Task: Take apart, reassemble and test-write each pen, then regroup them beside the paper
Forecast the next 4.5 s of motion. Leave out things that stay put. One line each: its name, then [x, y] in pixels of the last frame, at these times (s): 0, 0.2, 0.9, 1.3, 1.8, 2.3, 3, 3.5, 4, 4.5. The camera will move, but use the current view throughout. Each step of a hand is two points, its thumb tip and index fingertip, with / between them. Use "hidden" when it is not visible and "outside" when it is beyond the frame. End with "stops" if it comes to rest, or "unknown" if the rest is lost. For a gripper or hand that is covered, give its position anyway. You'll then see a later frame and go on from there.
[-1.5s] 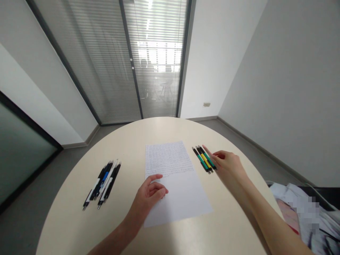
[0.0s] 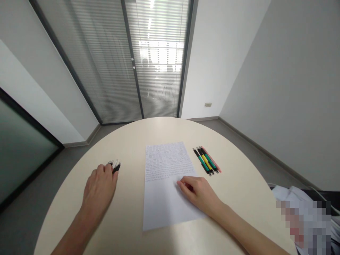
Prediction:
black pen (barrel): [115, 171] [119, 170] [125, 177] [153, 175] [168, 177] [172, 179] [182, 183] stops
left hand: [117, 172]/[113, 173] [119, 172]/[115, 174] [128, 173]/[127, 172] [147, 173]/[144, 172] [157, 179]/[158, 179] [162, 183]/[160, 182] [164, 191]/[166, 190] [161, 189]/[164, 190] [163, 190]/[163, 184] [164, 188]/[164, 186]
right hand: [178, 182]/[185, 194] [179, 182]/[185, 192] [180, 181]/[186, 192] [179, 179]/[171, 178] [183, 171]/[178, 174] [176, 178]/[172, 177] [175, 180]/[171, 184] [174, 182]/[170, 185] [175, 179]/[171, 182] [175, 178]/[170, 180]

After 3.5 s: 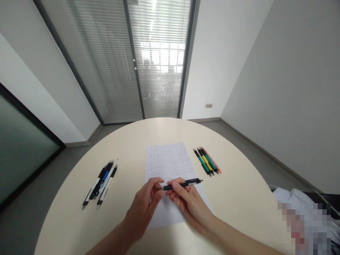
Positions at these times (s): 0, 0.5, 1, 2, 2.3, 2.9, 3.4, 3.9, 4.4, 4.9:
black pen (barrel): [182, 184] [181, 182] [181, 182] [181, 182] [182, 181] [187, 177] [184, 181] [186, 180] [191, 177] [193, 175]
left hand: [160, 189]/[163, 190] [163, 189]/[163, 184] [163, 188]/[163, 186] [160, 184]/[159, 191] [159, 183]/[158, 187] [156, 188]/[159, 185] [162, 189]/[163, 182] [158, 186]/[160, 187] [155, 185]/[155, 187] [162, 193]/[162, 198]
right hand: [173, 182]/[170, 185] [174, 179]/[170, 182] [175, 178]/[170, 180] [174, 178]/[169, 180] [176, 177]/[173, 178] [179, 173]/[176, 171] [176, 177]/[173, 177] [178, 178]/[176, 176] [182, 176]/[182, 172] [184, 173]/[184, 170]

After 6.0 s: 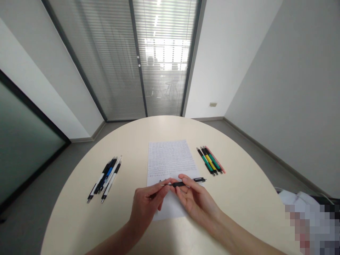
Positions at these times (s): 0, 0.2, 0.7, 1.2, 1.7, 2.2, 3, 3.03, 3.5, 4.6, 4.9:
black pen (barrel): [188, 182] [192, 179] [192, 179] [197, 173] [197, 173] [189, 179] [178, 197] [179, 200] [184, 192] [181, 186] [181, 186]
handwritten sheet of paper: [172, 176] [172, 176] [172, 176] [172, 176] [172, 176] [172, 176] [172, 176] [172, 176] [172, 176] [171, 173] [169, 168]
thin ink refill: [169, 185] [168, 179] [147, 172] [171, 186] stops
left hand: [166, 185]/[169, 181] [158, 178]/[162, 177] [155, 177]/[157, 182] [172, 195]/[169, 205] [171, 195]/[169, 204] [173, 195]/[170, 186] [165, 184]/[166, 180] [167, 185]/[167, 181] [171, 198]/[169, 210] [166, 198]/[167, 207] [161, 187]/[162, 194]
right hand: [182, 179]/[181, 176] [185, 177]/[184, 173] [184, 178]/[184, 174] [189, 172]/[189, 169] [189, 172]/[189, 168] [184, 178]/[183, 177] [180, 211]/[180, 202] [179, 213]/[179, 204] [180, 197]/[184, 188] [185, 182]/[188, 191] [183, 178]/[185, 186]

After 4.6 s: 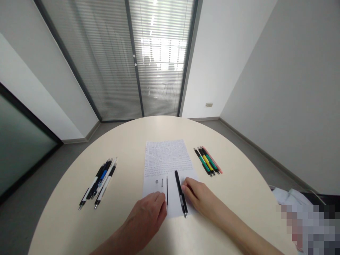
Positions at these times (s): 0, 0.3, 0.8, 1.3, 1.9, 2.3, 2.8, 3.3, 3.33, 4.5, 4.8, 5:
black pen (barrel): [181, 193] [181, 193] [177, 181] [179, 179] [184, 180] [185, 176] [180, 179] [174, 183] [174, 184] [178, 178] stops
thin ink refill: [167, 191] [167, 191] [167, 191] [167, 191] [167, 188] [167, 172] [159, 146] [156, 154] [155, 153] hidden hidden hidden
left hand: [163, 202]/[165, 210] [158, 190]/[159, 197] [157, 186]/[157, 193] [167, 195]/[164, 194] [156, 192]/[159, 196] [158, 182]/[164, 178] [166, 155]/[164, 154] [166, 165]/[165, 163] [166, 165]/[165, 163] [160, 179]/[156, 183] [158, 177]/[157, 182] [159, 180]/[158, 185]
right hand: [183, 184]/[186, 193] [180, 180]/[183, 188] [175, 181]/[180, 186] [177, 178]/[179, 184] [181, 181]/[183, 187] [182, 181]/[185, 186] [179, 186]/[181, 191] [177, 192]/[176, 194] [177, 192]/[176, 194] [180, 185]/[179, 187] stops

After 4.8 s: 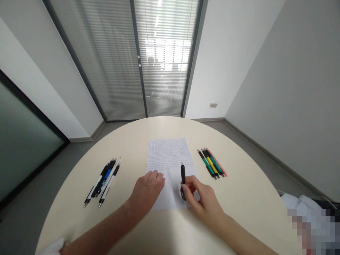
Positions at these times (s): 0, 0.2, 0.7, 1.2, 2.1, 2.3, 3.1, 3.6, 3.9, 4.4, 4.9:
black pen (barrel): [183, 181] [184, 181] [182, 186] [179, 189] [183, 182] [184, 182] [179, 186] [182, 185] [183, 183] stops
small metal pen tip cone: [159, 176] [159, 176] [159, 176] [159, 176] [159, 176] [159, 174] [166, 166] [166, 169] hidden hidden hidden
small pen spring: hidden [165, 181] [172, 169] [170, 171] hidden hidden hidden hidden hidden hidden hidden
left hand: [162, 178]/[161, 183] [162, 181]/[162, 186] [169, 169]/[171, 168] [171, 168]/[170, 166] [159, 176]/[163, 168] [161, 175]/[164, 174] [168, 167]/[168, 164] [169, 169]/[168, 168] [170, 170]/[169, 170] [173, 173]/[172, 171] [173, 174]/[173, 172]
right hand: [184, 187]/[183, 189] [184, 187]/[183, 188] [183, 192]/[183, 195] [181, 196]/[181, 200] [184, 186]/[184, 190] [184, 186]/[184, 190] [181, 191]/[181, 195] [182, 187]/[183, 190] [185, 185]/[184, 187] [182, 181]/[185, 186] [185, 177]/[185, 192]

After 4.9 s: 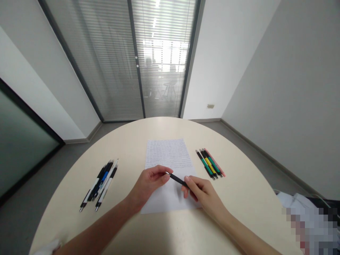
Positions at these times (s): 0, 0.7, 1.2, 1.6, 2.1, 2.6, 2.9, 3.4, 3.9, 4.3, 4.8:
black pen (barrel): [184, 183] [181, 179] [183, 175] [180, 171] [179, 171] [178, 172] [179, 171] [180, 172] [196, 175] [189, 174] [182, 160]
left hand: [172, 176]/[171, 173] [167, 170]/[167, 167] [167, 171]/[166, 168] [163, 172]/[161, 168] [164, 175]/[161, 168] [164, 176]/[163, 170] [166, 177]/[163, 171] [169, 178]/[166, 172] [173, 198]/[180, 194] [172, 200]/[179, 194] [169, 202]/[178, 194]
right hand: [183, 178]/[184, 193] [183, 180]/[183, 185] [187, 177]/[186, 180] [196, 167]/[187, 169] [200, 165]/[189, 164] [199, 166]/[186, 164] [199, 166]/[186, 165] [201, 168]/[188, 166] [192, 171]/[182, 166] [172, 167]/[173, 166] [168, 161]/[176, 167]

